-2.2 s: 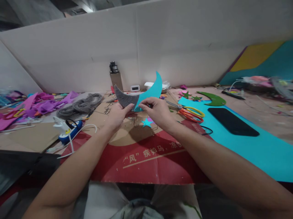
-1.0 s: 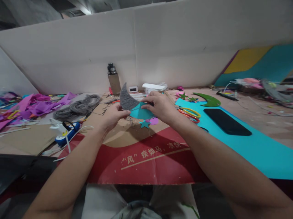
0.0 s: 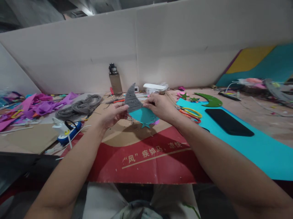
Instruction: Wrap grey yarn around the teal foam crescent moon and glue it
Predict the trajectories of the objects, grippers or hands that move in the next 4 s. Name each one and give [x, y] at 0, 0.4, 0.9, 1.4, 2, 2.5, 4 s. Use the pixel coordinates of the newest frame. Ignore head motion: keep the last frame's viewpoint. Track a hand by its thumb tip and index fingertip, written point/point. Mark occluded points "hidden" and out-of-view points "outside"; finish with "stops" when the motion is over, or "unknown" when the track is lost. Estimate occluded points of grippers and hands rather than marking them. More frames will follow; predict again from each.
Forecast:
teal foam crescent moon partly wrapped in grey yarn: [137, 110] [138, 112] [131, 104] [118, 94] [120, 95] [123, 99] [124, 96]
blue hot glue gun: hidden hidden hidden [146, 108] [146, 105] [161, 80] [139, 100]
left hand: [129, 108]/[131, 107] [130, 109]/[132, 110] [126, 105]/[124, 106] [115, 98]/[111, 99] [116, 99]/[115, 99] [118, 101]/[117, 103] [119, 100]/[117, 101]
right hand: [145, 104]/[147, 109] [144, 106]/[150, 111] [139, 108]/[137, 106] [157, 99]/[159, 104] [150, 109]/[152, 107] [157, 91]/[160, 89] [140, 110]/[139, 101]

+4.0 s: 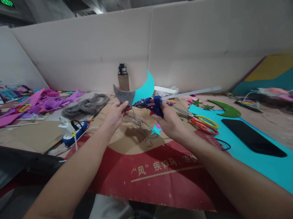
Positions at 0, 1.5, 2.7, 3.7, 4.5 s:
blue hot glue gun: [153, 104] [154, 103] [156, 101] [159, 99] [161, 97]
right hand: [153, 114]/[151, 104] [154, 114]/[152, 104] [156, 112]/[154, 100] [158, 109]/[156, 98] [161, 108]/[159, 93]

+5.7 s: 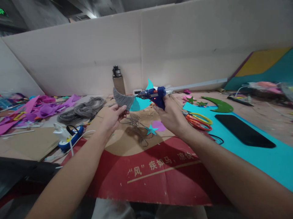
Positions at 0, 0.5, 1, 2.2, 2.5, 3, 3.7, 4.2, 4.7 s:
teal foam crescent moon partly wrapped in grey yarn: [134, 103] [123, 99] [134, 100] [143, 112] [141, 112] [141, 114] stops
blue hot glue gun: [156, 96] [165, 96] [157, 113] hidden hidden hidden hidden hidden hidden
left hand: [128, 106]/[126, 108] [119, 103]/[117, 104] [130, 106]/[128, 106] [135, 112]/[136, 108] [135, 109]/[136, 107] [135, 108]/[136, 107] [133, 108]/[134, 107] [133, 108]/[133, 107] [135, 109]/[134, 110]
right hand: [156, 105]/[154, 96] [159, 103]/[158, 103] [137, 119]/[135, 113] [152, 106]/[149, 105] [152, 108]/[149, 109] [150, 109]/[149, 112] [149, 109]/[148, 112] [149, 110]/[149, 112] [151, 111]/[152, 112]

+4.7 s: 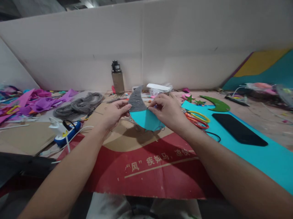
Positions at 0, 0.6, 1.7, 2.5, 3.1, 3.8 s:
teal foam crescent moon partly wrapped in grey yarn: [139, 112] [141, 111] [142, 111] [141, 112] [140, 112] [148, 101]
loose grey yarn strand: [131, 121] [133, 121] [135, 124] [136, 125] [142, 131] [131, 116]
left hand: [133, 105]/[133, 106] [135, 106]/[136, 104] [134, 112]/[137, 101] [136, 112]/[137, 104] [135, 113]/[137, 106] [123, 99]/[119, 111]
right hand: [150, 107]/[151, 109] [153, 108]/[153, 108] [151, 106]/[156, 105] [150, 108]/[153, 107] [148, 109]/[151, 108] [159, 101]/[161, 101]

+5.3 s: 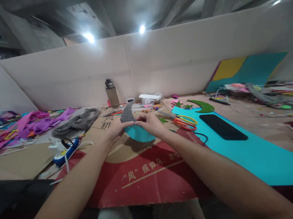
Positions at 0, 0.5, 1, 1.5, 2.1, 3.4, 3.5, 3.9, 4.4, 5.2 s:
teal foam crescent moon partly wrapped in grey yarn: [130, 125] [133, 118] [135, 115] [133, 117] [131, 122] [135, 118] [136, 116] [133, 114] [130, 111] [89, 100]
loose grey yarn strand: [128, 135] [126, 130] [126, 127] [125, 127] [126, 132] [128, 128] [128, 129] [134, 129] [134, 132] [119, 129]
left hand: [134, 122]/[134, 116] [126, 114]/[126, 118] [121, 113]/[121, 115] [120, 111]/[119, 116] [131, 122]/[132, 115] [121, 111]/[125, 113] [122, 111]/[125, 115] [137, 118]/[138, 120] [133, 116]/[133, 117] [89, 106]/[91, 107]
right hand: [135, 123]/[136, 124] [138, 117]/[141, 119] [140, 115]/[144, 117] [139, 116]/[142, 118] [137, 120]/[139, 122] [141, 117]/[143, 119] [142, 116]/[143, 119] [139, 120]/[139, 121] [135, 121]/[133, 119] [128, 140]/[124, 131]

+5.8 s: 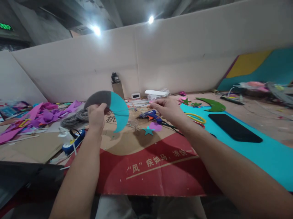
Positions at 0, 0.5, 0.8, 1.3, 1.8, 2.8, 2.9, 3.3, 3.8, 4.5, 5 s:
teal foam crescent moon partly wrapped in grey yarn: [113, 102] [130, 111] [137, 115] [138, 112] [138, 112] [121, 103] [120, 104] [104, 101] [110, 101] [117, 100] [116, 100]
loose grey yarn strand: [133, 117] [135, 123] [140, 132] [140, 130] [133, 125] [137, 124] [137, 124] [127, 120] [128, 121] [128, 125] [126, 125]
right hand: [151, 104]/[150, 109] [143, 112]/[141, 113] [140, 117]/[138, 117] [143, 114]/[142, 113] [138, 125]/[139, 125] [145, 120]/[142, 121] [148, 119]/[144, 120] [147, 127]/[135, 122] [142, 129]/[142, 134] [126, 133]/[127, 115] [125, 137]/[124, 145]

